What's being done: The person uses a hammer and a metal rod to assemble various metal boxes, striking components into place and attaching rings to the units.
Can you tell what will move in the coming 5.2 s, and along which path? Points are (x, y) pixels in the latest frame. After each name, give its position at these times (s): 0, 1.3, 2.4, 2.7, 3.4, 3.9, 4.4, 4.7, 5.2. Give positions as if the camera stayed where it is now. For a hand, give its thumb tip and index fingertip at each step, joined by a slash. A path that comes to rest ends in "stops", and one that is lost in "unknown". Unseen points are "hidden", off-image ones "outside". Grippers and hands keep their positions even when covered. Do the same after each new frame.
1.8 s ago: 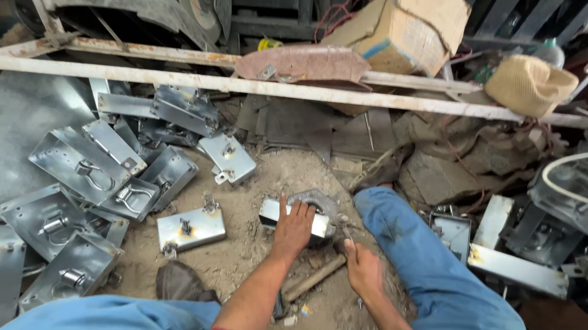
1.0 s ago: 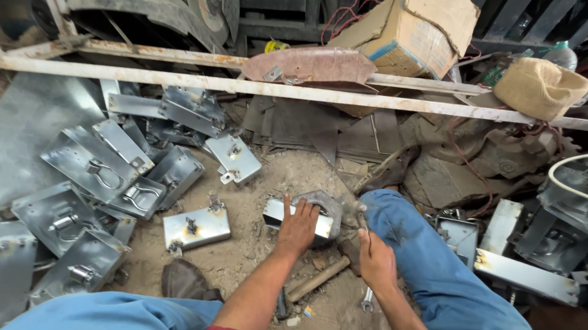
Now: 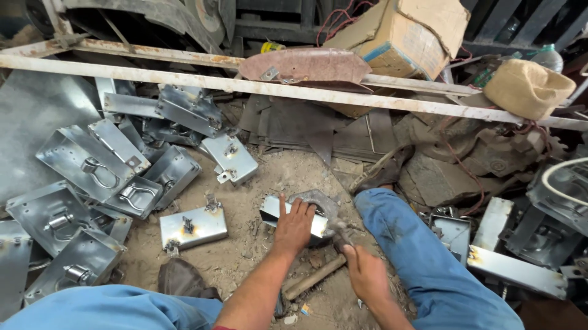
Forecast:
metal latch box with ring handle: (293, 218) (294, 215) (306, 201) (305, 205) (305, 219) stops
ball-peen hammer with metal handle: (347, 243) (366, 242) (366, 239) (366, 238) (362, 250) (354, 247) (359, 242) (356, 244) (366, 240)
left hand: (300, 217)/(312, 203) (287, 196)/(260, 207) (317, 189)/(308, 191) (316, 191)/(308, 199) (329, 205)/(316, 205) (327, 204)/(312, 217) (326, 205)/(314, 211) (326, 205)/(312, 216) (331, 208)/(323, 206)
right hand: (347, 248)/(353, 257) (366, 240)/(365, 253) (366, 241)/(363, 256) (366, 240)/(363, 255) (362, 250)/(361, 261) (352, 248)/(357, 259) (359, 241)/(362, 252) (355, 240)/(358, 253) (365, 237)/(359, 254)

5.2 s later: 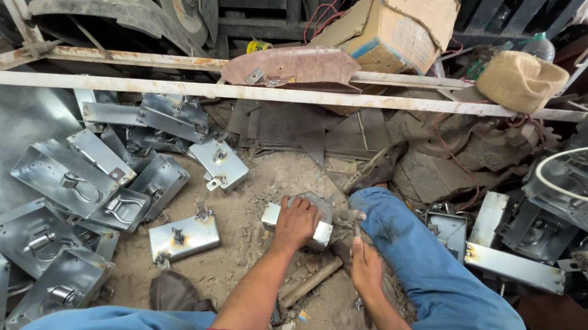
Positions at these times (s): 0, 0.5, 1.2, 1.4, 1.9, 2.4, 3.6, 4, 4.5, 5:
metal latch box with ring handle: (296, 225) (296, 226) (294, 226) (295, 226) (291, 227) (293, 228) (301, 233) (296, 219) (235, 256) (271, 253)
ball-peen hammer with metal handle: (359, 242) (345, 270) (340, 276) (357, 280) (343, 281) (353, 289) (345, 320) outside (306, 260) (321, 279)
left hand: (321, 212)/(313, 210) (325, 209)/(309, 232) (321, 207)/(309, 231) (321, 208)/(308, 230) (319, 208)/(307, 227) (320, 210)/(309, 228) (301, 205)/(293, 219) (299, 171)/(282, 196) (221, 213)/(221, 235) (252, 217)/(248, 243)
right hand: (358, 240)/(353, 257) (351, 256)/(340, 271) (346, 264)/(335, 279) (374, 266)/(357, 275) (350, 263)/(341, 277) (365, 269)/(353, 281) (345, 266)/(340, 270) (322, 295)/(322, 286) (309, 241)/(312, 224) (331, 279)/(327, 262)

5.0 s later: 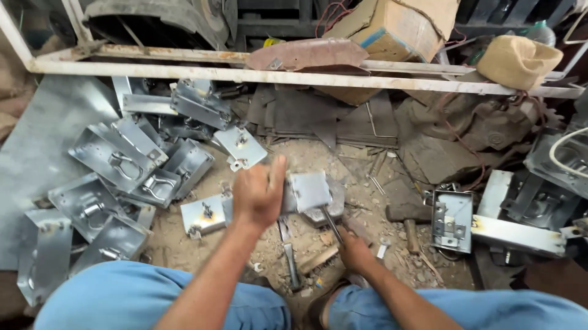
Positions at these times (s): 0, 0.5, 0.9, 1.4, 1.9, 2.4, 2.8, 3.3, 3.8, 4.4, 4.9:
metal latch box with ring handle: (296, 193) (303, 217) (314, 232) (336, 230) (299, 253) (310, 254) (328, 258) (304, 252) (287, 221) (275, 217) (272, 221)
ball-peen hammer with metal handle: (334, 229) (311, 178) (311, 178) (311, 178) (311, 178) (311, 178) (311, 178) (311, 178) (321, 204) (314, 217) (321, 209)
left hand: (282, 160)/(276, 188) (322, 204)/(306, 215) (310, 229)/(303, 227) (281, 205)/(271, 188) (281, 231)/(277, 206) (316, 277)/(332, 260) (302, 239)/(309, 229) (302, 241)/(300, 240) (289, 220)/(288, 219) (280, 212)/(279, 214) (277, 213)/(275, 213)
right hand: (341, 246)/(337, 232) (353, 207)/(335, 222) (345, 255)/(339, 231) (362, 251)/(365, 223) (329, 266)/(317, 239) (341, 267)/(333, 251) (358, 262)/(342, 249) (336, 256)/(328, 241) (328, 240)/(337, 227) (339, 261)/(327, 261) (331, 255)/(325, 259)

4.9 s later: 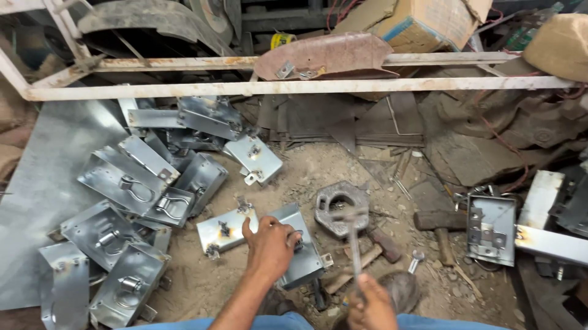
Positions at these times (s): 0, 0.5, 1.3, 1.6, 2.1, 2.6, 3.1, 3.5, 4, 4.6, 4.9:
metal latch box with ring handle: (294, 246) (289, 241) (319, 256) (341, 257) (338, 267) (327, 263) (332, 256) (341, 256) hidden hidden hidden
ball-peen hammer with metal handle: (355, 255) (360, 241) hidden hidden hidden hidden hidden hidden (354, 280) stops
metal latch box with weld marks: (226, 230) (226, 230) (226, 230) (226, 230) (226, 230) (226, 230) (226, 230) (226, 230) (235, 219) (241, 225) (243, 216)
left hand: (299, 238)/(297, 235) (295, 234)/(292, 234) (332, 256)/(329, 243) (307, 241)/(304, 212) (309, 252)/(288, 214) (301, 253)/(289, 219) (360, 297)/(352, 285) (273, 219)/(267, 208) (245, 224)/(231, 205) (234, 220)/(220, 219) (236, 212)/(226, 212)
right hand: (361, 274)/(354, 278) (371, 267)/(370, 260) (348, 272)/(355, 256) (368, 275)/(372, 254) (368, 282)/(371, 251) (355, 272)/(360, 252) (375, 258)/(366, 250) (388, 256)/(374, 248) (510, 279)/(505, 274) outside outside

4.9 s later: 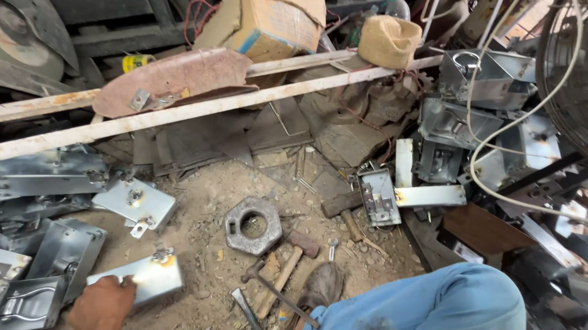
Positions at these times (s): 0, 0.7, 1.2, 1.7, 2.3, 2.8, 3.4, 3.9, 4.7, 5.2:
ball-peen hammer with metal handle: (279, 294) (279, 294) (274, 286) (301, 259) (310, 227) (302, 231) (302, 219) (294, 228) (303, 232) (316, 224)
metal latch box with weld marks: (138, 281) (225, 242) (247, 219) (250, 222) (250, 226) (249, 225) (248, 224) (245, 229) stops
left hand: (128, 279)/(114, 284) (218, 232)/(207, 241) (245, 219)/(237, 221) (251, 210)/(238, 197) (246, 206)/(238, 198) (247, 204)/(239, 196) (246, 202)/(238, 195) (245, 204)/(238, 196) stops
right hand: (510, 282)/(512, 279) (360, 282)/(355, 257) (290, 307)/(279, 291) (321, 283)/(310, 267) (320, 252)/(316, 231) (317, 251)/(310, 230) (321, 252)/(314, 230) (309, 251)/(303, 229) (312, 251)/(312, 228) (328, 251)/(324, 229)

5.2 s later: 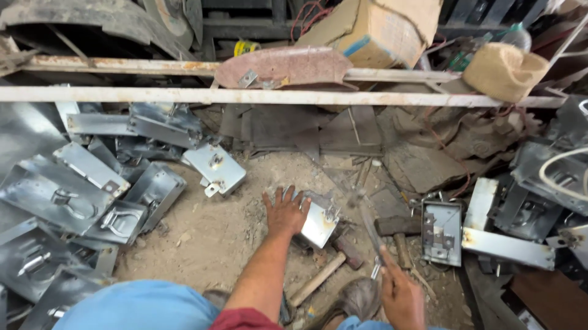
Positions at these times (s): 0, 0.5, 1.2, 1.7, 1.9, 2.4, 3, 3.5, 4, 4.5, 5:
ball-peen hammer with metal handle: (374, 238) (370, 241) (372, 244) (385, 226) (393, 225) (376, 229) (365, 233) stops
metal latch box with weld marks: (309, 222) (311, 220) (309, 218) (309, 217) (307, 216) (309, 221) (306, 226) (304, 216) (299, 220) (294, 214) (287, 211)
left hand: (308, 200)/(301, 191) (310, 199)/(302, 189) (310, 199)/(301, 189) (308, 243)/(303, 191) (298, 241)/(303, 188) (293, 242)/(304, 196) (304, 232)/(291, 221) (291, 212)/(299, 192) (301, 216)/(302, 197) (293, 214)/(306, 195) (291, 206)/(302, 191)
right hand: (380, 269)/(382, 246) (378, 276)/(376, 253) (380, 274)/(383, 251) (387, 257)/(390, 244) (382, 254)/(383, 240) (371, 253)/(370, 245) (365, 258)/(367, 247) (363, 257)/(365, 247) (367, 254)/(373, 244) (365, 254)/(368, 248) (368, 253)/(372, 245)

